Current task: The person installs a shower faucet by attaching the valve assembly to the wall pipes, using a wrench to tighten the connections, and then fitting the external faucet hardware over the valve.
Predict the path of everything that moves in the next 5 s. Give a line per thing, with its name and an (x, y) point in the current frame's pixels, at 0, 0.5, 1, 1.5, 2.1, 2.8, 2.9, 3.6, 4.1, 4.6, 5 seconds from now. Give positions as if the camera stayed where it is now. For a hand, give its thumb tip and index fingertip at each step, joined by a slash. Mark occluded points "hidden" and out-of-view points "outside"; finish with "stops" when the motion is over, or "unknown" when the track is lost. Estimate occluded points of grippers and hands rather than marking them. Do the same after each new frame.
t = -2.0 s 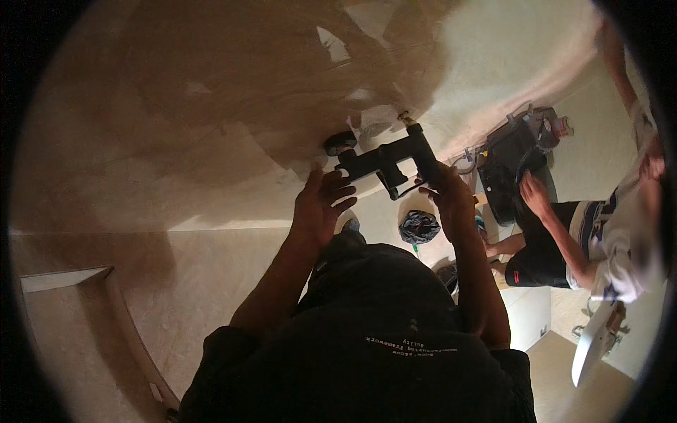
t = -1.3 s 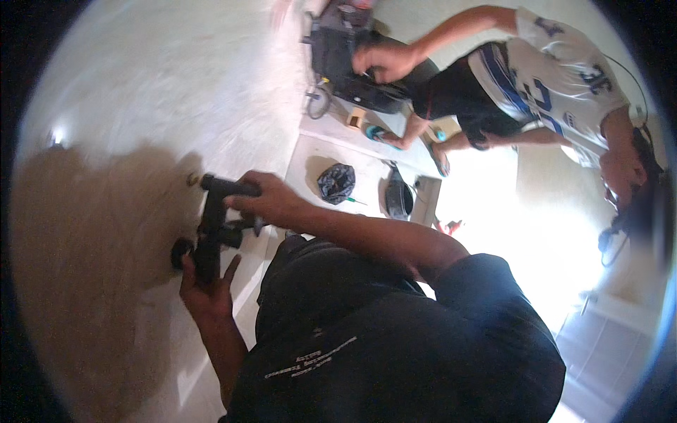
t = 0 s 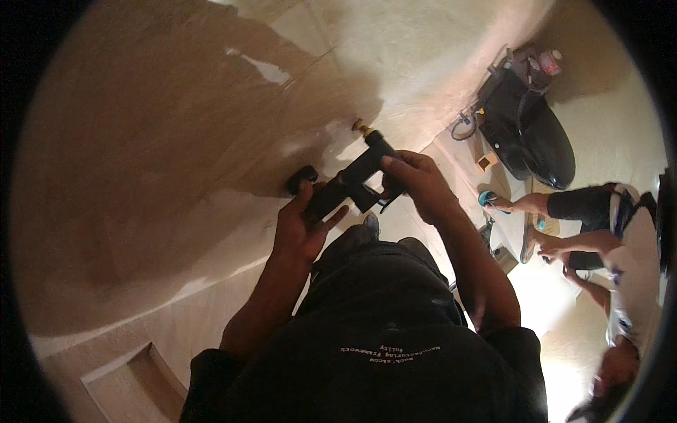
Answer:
black shower mixer faucet: (352, 178) (348, 179) (352, 178) (340, 188) (366, 179) (349, 219) (352, 222) (346, 239) (346, 247) (343, 269) (354, 292)
left hand: (301, 182)/(318, 183) (289, 187)/(317, 176) (307, 182)/(319, 187) (293, 196)/(307, 192) (320, 229)/(313, 204) (281, 261)/(295, 244) (280, 264)/(295, 248) (298, 247)/(302, 241) (301, 252)/(301, 250) (294, 277)/(309, 271) (295, 305)/(314, 290)
right hand: (387, 161)/(382, 171) (386, 155)/(382, 168) (386, 159)/(381, 170) (368, 173)/(368, 177) (311, 224)/(313, 212) (274, 236)/(299, 225) (274, 238)/(299, 225) (385, 227)/(383, 229) (383, 237)/(382, 239) (388, 257)/(381, 258) (391, 285)/(388, 276)

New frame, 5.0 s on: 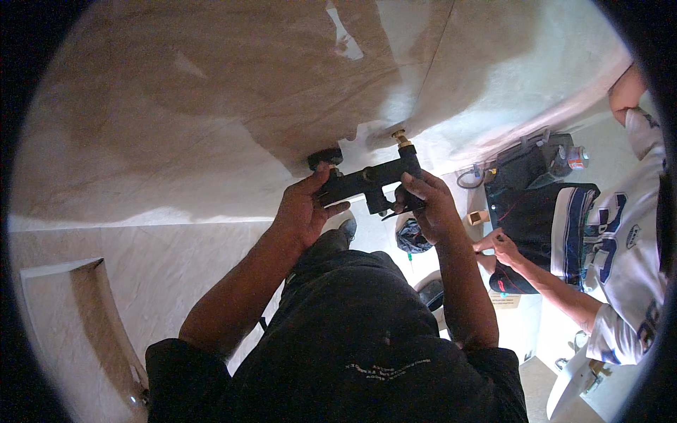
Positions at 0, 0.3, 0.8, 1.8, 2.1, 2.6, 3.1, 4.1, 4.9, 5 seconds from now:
black shower mixer faucet: (372, 179) (372, 177) (369, 179) (370, 170) (371, 171) (375, 166) (383, 156) (410, 182) (382, 190) (382, 187)
round black flange cover: hidden hidden hidden hidden hidden hidden hidden (469, 150) (432, 163) (433, 165)
left hand: (324, 164)/(336, 174) (328, 164)/(336, 172) (319, 168)/(332, 175) (327, 158)/(336, 165) (327, 159)/(337, 163) (331, 154)/(342, 160) (338, 140)/(350, 148) (374, 163)/(385, 154) (346, 150)/(369, 157) (348, 144)/(372, 153)
right hand: (406, 176)/(400, 182) (407, 174)/(401, 180) (403, 174)/(396, 180) (405, 165)/(400, 173) (406, 166)/(400, 173) (411, 162)/(405, 170) (417, 153)/(411, 160) (436, 205)/(434, 187) (455, 185)/(467, 159) (455, 183)/(462, 162)

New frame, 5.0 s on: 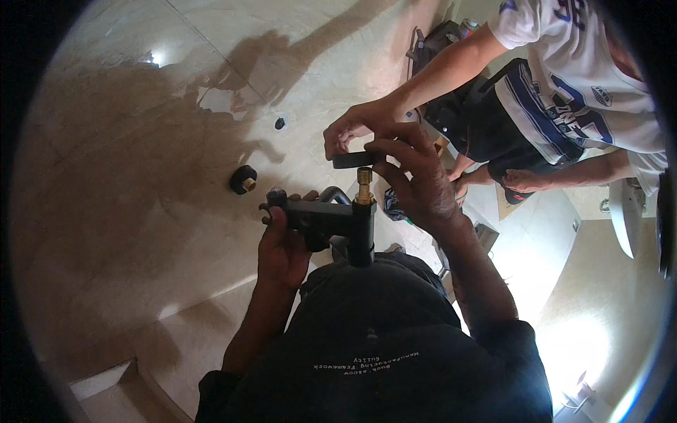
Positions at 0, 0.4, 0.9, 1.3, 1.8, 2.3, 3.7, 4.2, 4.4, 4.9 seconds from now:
black shower mixer faucet: (327, 218) (328, 217) (350, 220) (365, 236) (363, 245) (346, 251) (358, 245) (385, 243) stops
round black flange cover: (355, 160) (405, 165) (443, 203) (434, 223) (415, 242) (401, 282) (415, 270) (436, 269) stops
left hand: (270, 208)/(297, 195) (280, 188)/(309, 187) (310, 172)/(341, 184) (333, 182)/(357, 193) (330, 197)/(352, 206) (307, 207)/(348, 208) (328, 193)/(357, 201) (379, 189)/(389, 203) (386, 189)/(391, 204) (386, 187)/(391, 204)
right hand: (383, 166)/(374, 144) (419, 182)/(408, 166) (485, 228)/(455, 192) (477, 259)/(457, 201) (449, 279)/(440, 205) (415, 333)/(448, 219) (435, 301)/(442, 219) (449, 292)/(435, 244) (448, 290)/(435, 246) (439, 280)/(430, 251)

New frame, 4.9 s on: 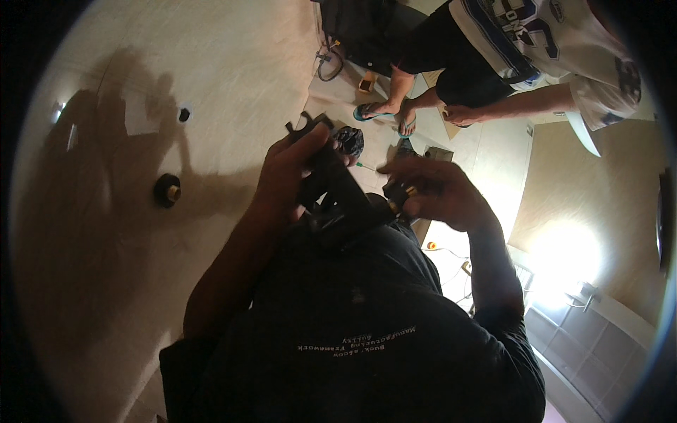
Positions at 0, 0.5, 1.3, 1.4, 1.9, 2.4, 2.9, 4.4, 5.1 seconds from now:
black shower mixer faucet: (336, 182) (304, 219) (316, 208) (316, 205) (314, 202) (318, 203) (316, 200) (294, 201) (294, 199)
round black flange cover: (399, 201) (363, 242) (373, 224) (372, 221) (372, 217) (374, 218) (372, 216) (347, 207) (347, 203)
left hand: (317, 125)/(330, 142) (283, 168)/(304, 179) (312, 160)/(316, 161) (312, 158)/(317, 159) (306, 153)/(310, 156) (308, 155)/(313, 156) (303, 152)/(310, 152) (262, 154)/(284, 147) (258, 163)/(279, 155)
right hand: (406, 208)/(387, 179) (369, 264)/(346, 213) (381, 241)/(361, 206) (378, 236)/(363, 208) (384, 237)/(360, 188) (383, 245)/(358, 197) (382, 240)/(353, 188) (384, 208)/(374, 185) (378, 206)/(366, 181)

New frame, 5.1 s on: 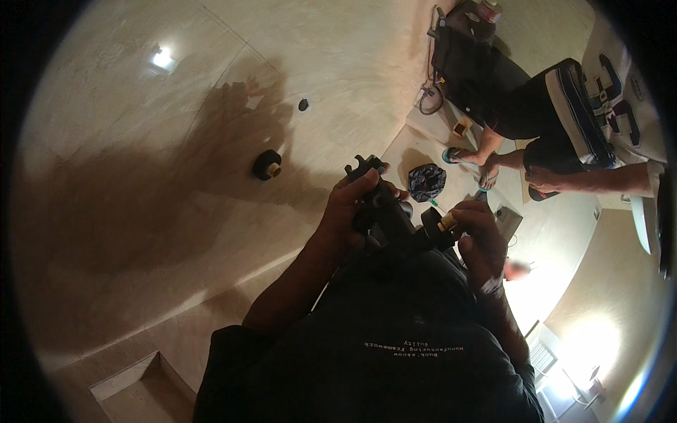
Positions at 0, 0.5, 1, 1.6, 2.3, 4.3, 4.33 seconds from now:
black shower mixer faucet: (388, 211) (388, 187) (411, 189) (397, 195) (393, 194) (400, 190) (400, 190)
round black flange cover: (437, 228) (440, 175) (457, 167) (439, 160) (435, 160) (445, 159) (446, 160)
left hand: (370, 169)/(386, 169) (356, 153)/(366, 150) (375, 164)/(381, 159) (340, 177)/(368, 181) (255, 174)/(285, 165) (269, 175)/(295, 166) (269, 175)/(295, 166)
right hand: (461, 239)/(457, 215) (443, 213)/(431, 190) (430, 205)/(431, 193) (430, 199)/(421, 186) (424, 195)/(417, 183) (434, 193)/(429, 186) (435, 193)/(430, 186)

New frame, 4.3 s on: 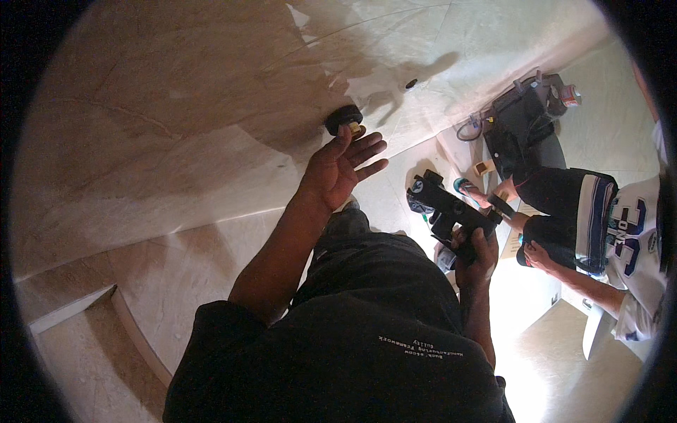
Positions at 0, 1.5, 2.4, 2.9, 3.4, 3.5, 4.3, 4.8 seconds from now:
black shower mixer faucet: (450, 207) (443, 208) (443, 230) (449, 254) (452, 263) (450, 260) (447, 273) (453, 284)
round black flange cover: (501, 206) (494, 209) (501, 238) (504, 260) (502, 264) (503, 265) (488, 276) (478, 298)
left hand: (339, 127)/(363, 131) (336, 123)/(363, 122) (326, 135)/(357, 129) (326, 163)/(358, 152) (347, 176)/(368, 162) (354, 178)/(368, 163) (367, 222)/(367, 214) (401, 226)/(396, 218)
right hand: (482, 228)/(473, 217) (476, 231)/(469, 219) (477, 260)/(471, 244) (481, 281)/(474, 265) (479, 286)/(473, 267) (481, 286)/(474, 268) (466, 295)/(463, 289) (457, 301)/(456, 294)

